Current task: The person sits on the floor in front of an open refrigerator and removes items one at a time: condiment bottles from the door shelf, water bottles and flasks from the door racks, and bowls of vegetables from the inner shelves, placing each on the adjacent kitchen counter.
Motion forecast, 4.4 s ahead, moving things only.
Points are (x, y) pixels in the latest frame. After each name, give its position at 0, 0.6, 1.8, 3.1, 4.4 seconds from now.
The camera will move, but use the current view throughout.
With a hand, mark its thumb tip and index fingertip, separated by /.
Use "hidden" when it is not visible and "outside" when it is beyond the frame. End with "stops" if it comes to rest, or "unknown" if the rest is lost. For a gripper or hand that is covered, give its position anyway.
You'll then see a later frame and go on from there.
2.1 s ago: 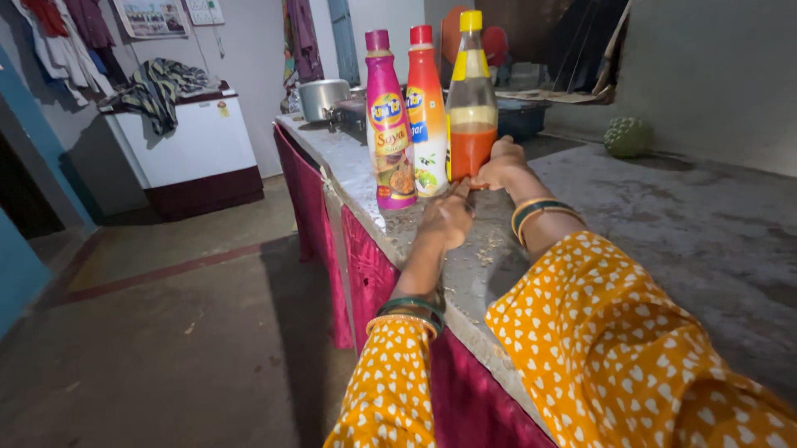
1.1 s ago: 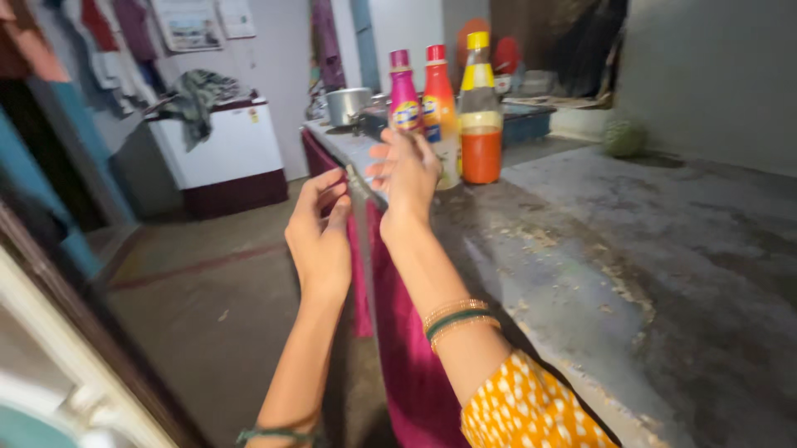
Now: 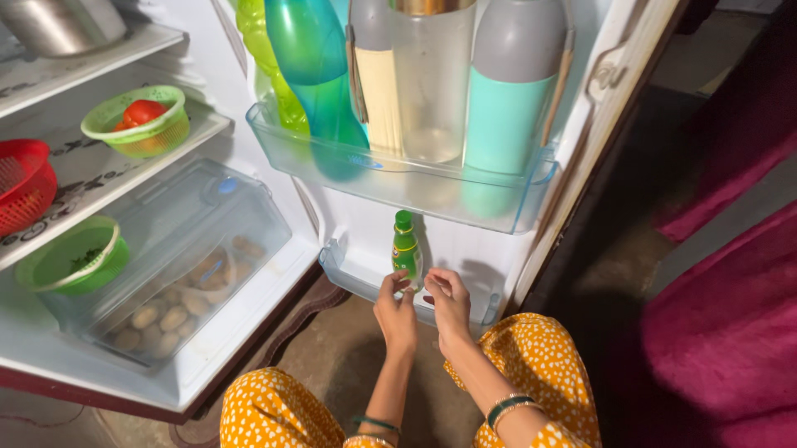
green chilli sauce bottle: (406, 253) (406, 253) (423, 245) (400, 292) hidden
left hand: (409, 289)/(404, 273) (404, 270)/(387, 255) (422, 280)/(406, 252) (402, 340)/(388, 291) outside
right hand: (428, 280)/(430, 274) (424, 265)/(432, 255) (417, 273)/(435, 245) (393, 378)/(433, 308) unknown

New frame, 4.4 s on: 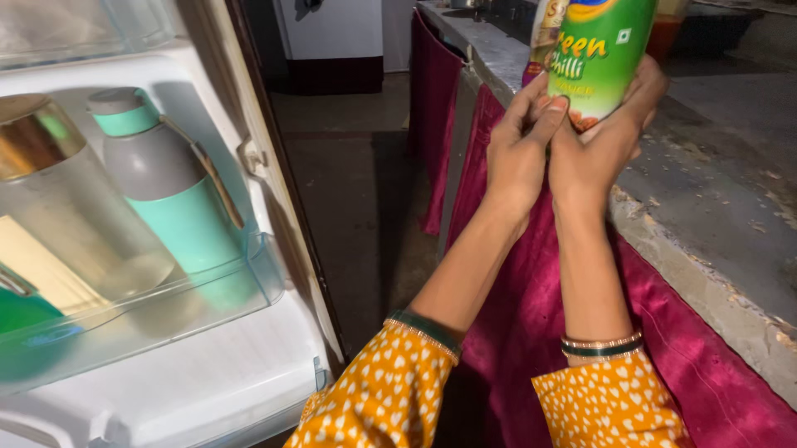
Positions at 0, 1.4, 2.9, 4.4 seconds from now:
green chilli sauce bottle: (600, 37) outside (594, 7) hidden
left hand: (561, 104)/(550, 76) (543, 63)/(554, 83) (537, 94)/(536, 98) (65, 330)/(64, 288)
right hand: (555, 98)/(629, 61) (562, 72)/(576, 88) (557, 80)/(607, 82) (89, 317)/(123, 261)

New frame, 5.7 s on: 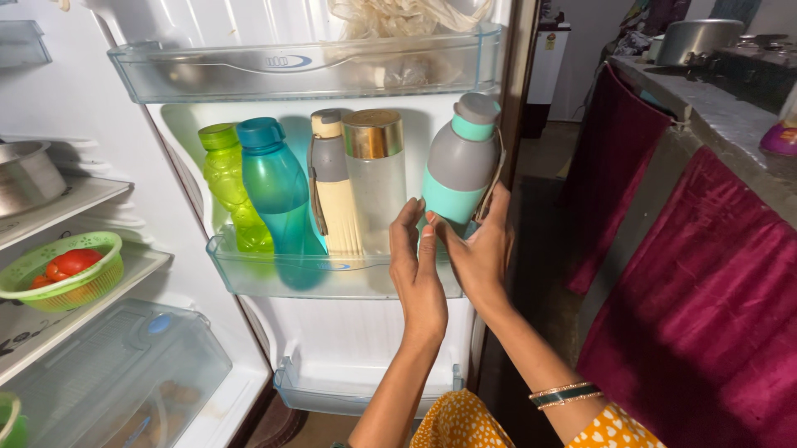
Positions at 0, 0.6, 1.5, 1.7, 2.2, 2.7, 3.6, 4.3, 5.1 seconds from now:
mint and grey water bottle: (458, 174) (617, 109) outside outside outside outside outside outside outside
left hand: (425, 227)/(416, 200) (535, 195)/(513, 150) outside outside outside outside outside outside (387, 212)/(365, 172)
right hand: (428, 215)/(483, 177) (559, 162)/(620, 115) outside outside outside outside outside outside (454, 181)/(454, 164)

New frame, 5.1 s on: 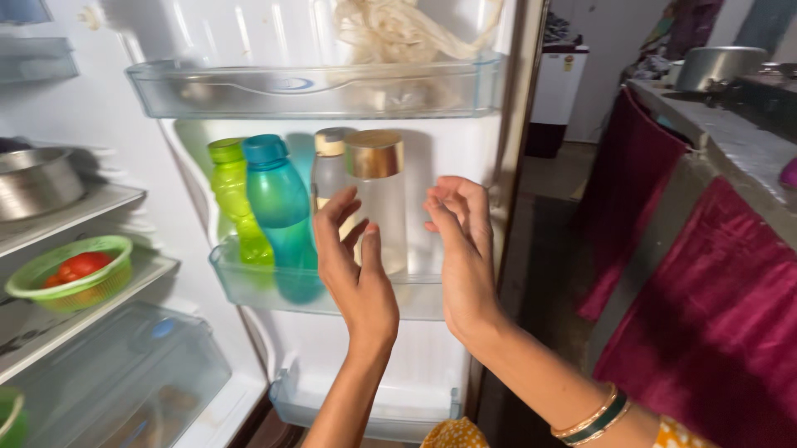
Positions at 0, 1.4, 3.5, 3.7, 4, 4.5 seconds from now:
clear bottle with gold cap: (379, 205) (383, 209) outside outside outside outside
left hand: (371, 230)/(352, 192) (373, 247)/(358, 228) outside outside outside outside
right hand: (435, 204)/(437, 188) (376, 259)/(413, 221) unknown

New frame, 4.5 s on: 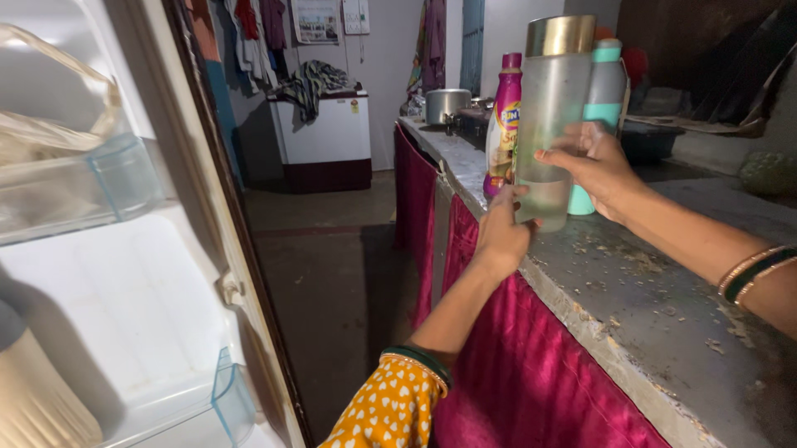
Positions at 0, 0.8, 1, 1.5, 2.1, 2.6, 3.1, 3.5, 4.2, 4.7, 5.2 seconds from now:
clear bottle with gold cap: (553, 124) (537, 131) (538, 132) (530, 129) stops
cream and grey water bottle: (27, 386) (27, 386) (27, 386) (27, 386) (27, 386) (27, 386) (27, 386) (27, 386) (27, 386) outside outside
left hand: (535, 219)/(522, 188) (520, 230)/(503, 194) (528, 221)/(503, 192) (525, 224)/(498, 188) (521, 229)/(506, 193) (524, 229)/(509, 192) (487, 194)/(482, 178) (349, 200)/(359, 186) outside outside outside
right hand: (541, 159)/(561, 132) (550, 217)/(551, 197) (543, 215)/(551, 198) (530, 211)/(545, 199) (529, 209)/(545, 197) (532, 210)/(551, 197) (506, 165)/(510, 164) (382, 190)/(377, 192) (93, 330)/(87, 337) (7, 384)/(42, 356) outside/(23, 376)

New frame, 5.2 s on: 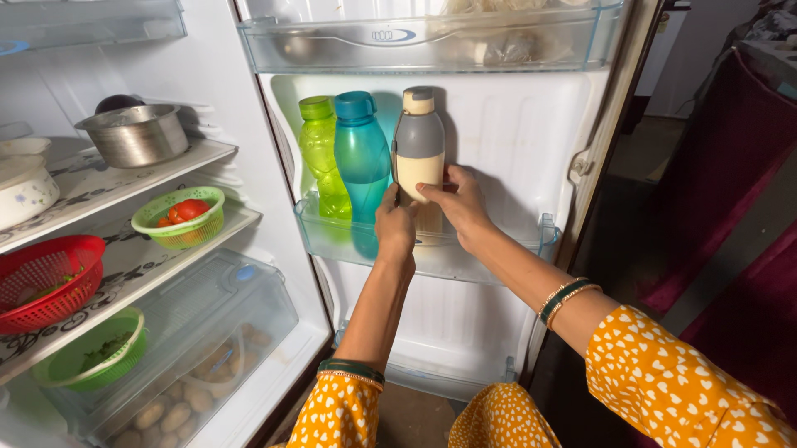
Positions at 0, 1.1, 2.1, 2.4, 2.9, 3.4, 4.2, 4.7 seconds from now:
cream and grey water bottle: (420, 164) (479, 116) outside outside outside outside outside outside
left hand: (414, 204)/(394, 185) (468, 175)/(438, 126) outside outside outside outside outside outside
right hand: (419, 188)/(431, 174) (466, 168)/(502, 121) outside outside outside outside outside outside

